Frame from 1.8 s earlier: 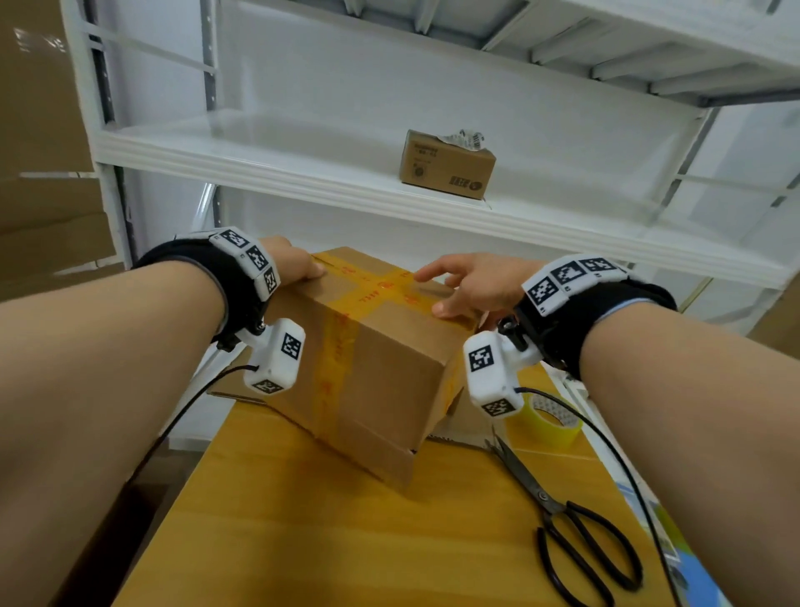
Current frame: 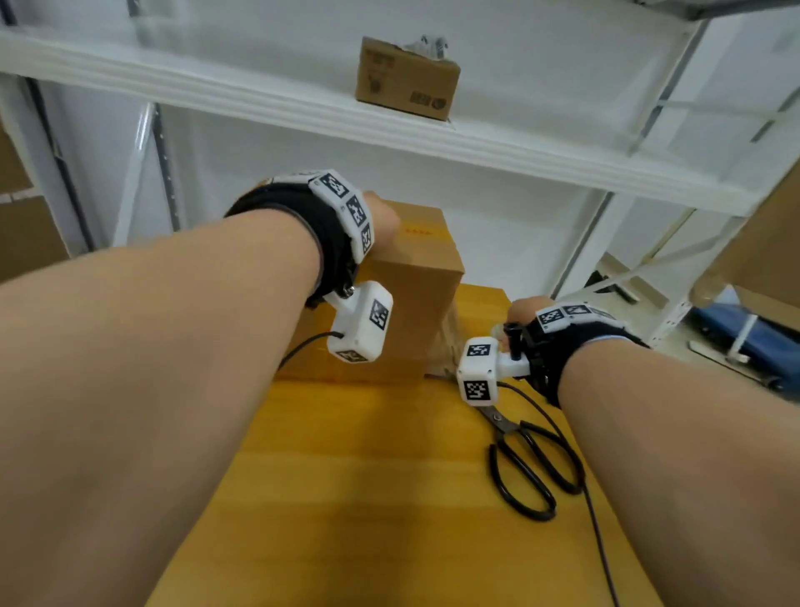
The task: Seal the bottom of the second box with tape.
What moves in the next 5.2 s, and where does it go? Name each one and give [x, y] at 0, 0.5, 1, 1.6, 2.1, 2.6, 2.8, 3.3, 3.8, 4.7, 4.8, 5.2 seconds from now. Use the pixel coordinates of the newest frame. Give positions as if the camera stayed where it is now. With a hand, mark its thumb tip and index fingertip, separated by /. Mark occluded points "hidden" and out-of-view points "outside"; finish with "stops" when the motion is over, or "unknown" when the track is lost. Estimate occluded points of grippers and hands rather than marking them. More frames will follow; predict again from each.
brown cardboard box with orange tape: hidden hidden [389, 292] [319, 289] stops
yellow tape roll: [500, 335] [504, 286] [508, 226] [376, 154] [354, 145] [302, 148] [294, 152] [291, 155] [287, 150] [310, 151] [308, 152] [302, 153]

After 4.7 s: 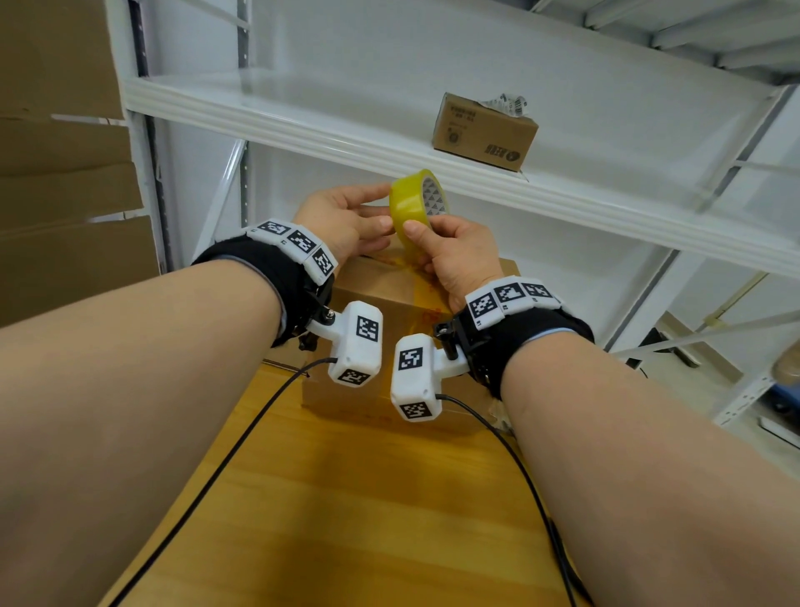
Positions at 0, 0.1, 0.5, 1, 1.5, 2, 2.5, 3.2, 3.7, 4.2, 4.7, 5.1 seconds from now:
yellow tape roll: [419, 207] [417, 207] [412, 209] [403, 210] [407, 209] [417, 209] [418, 209] [421, 210] [419, 212] [422, 209] [428, 212] [430, 214]
left hand: [389, 226]/[389, 190] [387, 224]/[392, 194] [383, 199]/[369, 197] [375, 203]/[391, 217] [380, 208]/[372, 196] [398, 197]/[396, 192] [378, 189]/[389, 195] [404, 199]/[401, 193] [395, 196]/[393, 197] [386, 216]/[389, 199] [380, 197]/[387, 165] [403, 203]/[402, 208]
right hand: [403, 221]/[407, 223] [402, 221]/[404, 222] [394, 229]/[397, 227] [390, 239]/[392, 235] [391, 236]/[393, 233] [404, 231]/[406, 232] [401, 232]/[402, 232] [409, 230]/[411, 231] [407, 238]/[408, 237] [403, 238]/[406, 238] [413, 234]/[415, 238] [408, 239]/[410, 239]

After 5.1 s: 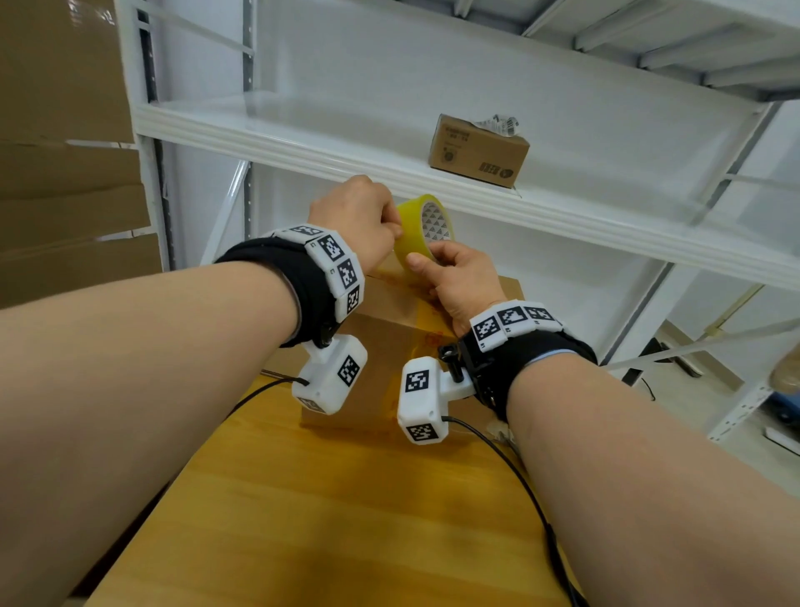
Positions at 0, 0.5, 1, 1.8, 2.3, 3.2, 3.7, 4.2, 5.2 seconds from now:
yellow tape roll: [424, 232] [422, 230] [410, 229] [365, 211] [359, 215] [374, 223] [370, 232] stops
left hand: [398, 222]/[397, 226] [391, 225]/[397, 226] [381, 198]/[380, 204] [335, 208]/[337, 219] [318, 217]/[312, 224] [326, 255]/[316, 264] [315, 271]/[302, 282] [317, 271]/[301, 287] [336, 291]/[323, 303]
right hand: [403, 255]/[406, 256] [402, 254]/[404, 258] [382, 259]/[416, 233] [366, 206]/[389, 200] [374, 202]/[379, 214] [380, 201]/[393, 212] [373, 217]/[383, 223] stops

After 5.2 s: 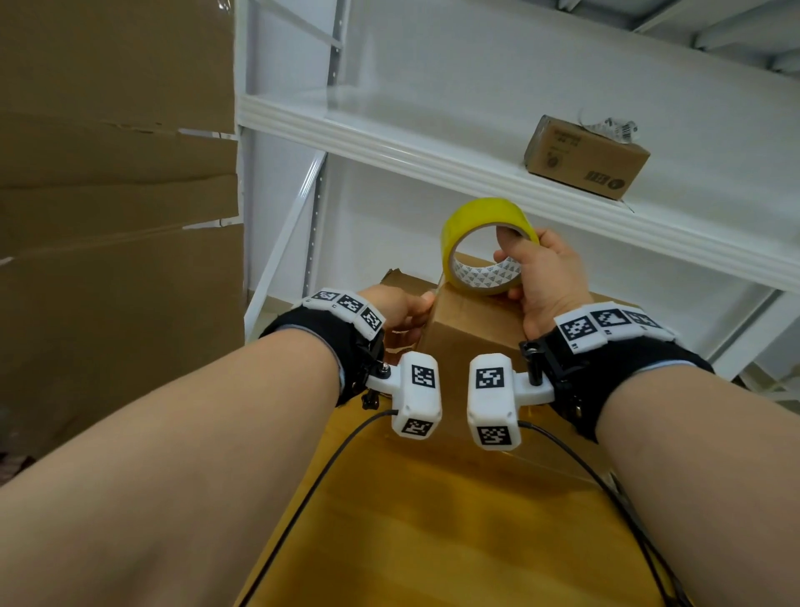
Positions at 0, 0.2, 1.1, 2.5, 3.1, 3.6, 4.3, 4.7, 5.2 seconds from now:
brown cardboard box with orange tape: [488, 363] [488, 363] [481, 364] [492, 370] [498, 372] [498, 368] [498, 372] stops
yellow tape roll: [489, 245] [491, 245] [487, 243] [515, 255] [518, 256] [519, 259] [539, 264] [546, 268] [547, 267]
left hand: [441, 304]/[430, 317] [401, 343]/[413, 353] [494, 317]/[473, 276] [470, 307]/[466, 268] [491, 305]/[477, 263] [491, 301]/[474, 265] [526, 318]/[477, 262] [530, 316]/[484, 265] [536, 316]/[476, 247]
right hand: [498, 224]/[505, 240] [500, 222]/[508, 241] [493, 234]/[497, 244] [519, 241]/[520, 264] [533, 244]/[525, 253] [512, 261]/[521, 274] [560, 263]/[549, 275] [560, 261]/[558, 284] [562, 259]/[556, 288]

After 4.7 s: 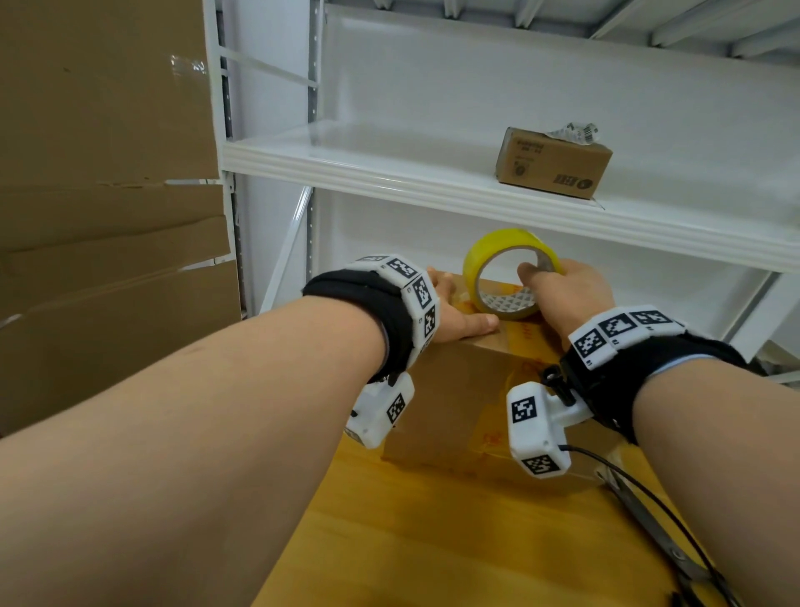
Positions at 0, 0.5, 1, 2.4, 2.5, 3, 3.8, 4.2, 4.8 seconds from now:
brown cardboard box with orange tape: [475, 382] [473, 381] [453, 366] [486, 384] [481, 379] [444, 374] [452, 371] [455, 372] [447, 372]
yellow tape roll: [511, 273] [512, 272] [487, 260] [529, 273] [532, 269] [471, 264] [505, 271] [498, 262] [482, 202]
left hand: [497, 320]/[454, 276] [501, 320]/[443, 260] [455, 301]/[431, 227] [498, 324]/[424, 257] [498, 317]/[430, 249] [451, 310]/[426, 275] [448, 291]/[419, 269] [457, 308]/[423, 285] [464, 298]/[408, 259]
right hand: [522, 265]/[526, 287] [523, 264]/[525, 291] [500, 237]/[498, 266] [530, 260]/[544, 286] [530, 241]/[539, 284] [468, 291]/[489, 291] [530, 287]/[539, 287] [520, 258]/[528, 266] [492, 214]/[502, 200]

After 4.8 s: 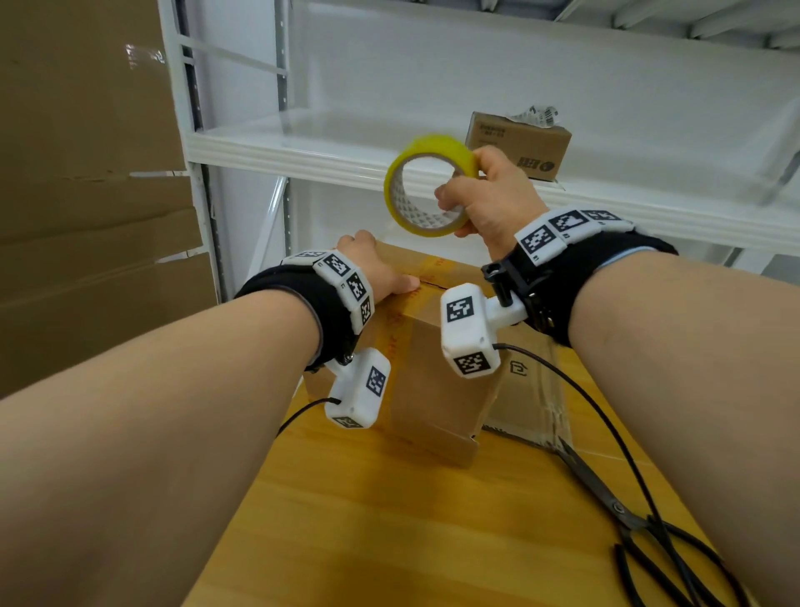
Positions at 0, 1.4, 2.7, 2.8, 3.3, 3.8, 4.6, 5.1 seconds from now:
brown cardboard box with orange tape: [410, 350] [418, 355] [437, 360] [434, 359] [424, 362] stops
yellow tape roll: [431, 185] [466, 260] [501, 273] [494, 268] [490, 272] [507, 285] [577, 323] [607, 351]
left hand: [422, 279]/[371, 244] [451, 305]/[422, 271] [487, 317]/[455, 276] [479, 315]/[456, 277] [465, 316]/[444, 274] stops
right hand: [440, 196]/[451, 182] [479, 285]/[483, 262] [508, 292]/[508, 284] [494, 273]/[502, 274] [493, 237]/[499, 272] [512, 222]/[523, 261] [544, 274]/[567, 292] [546, 305]/[594, 320]

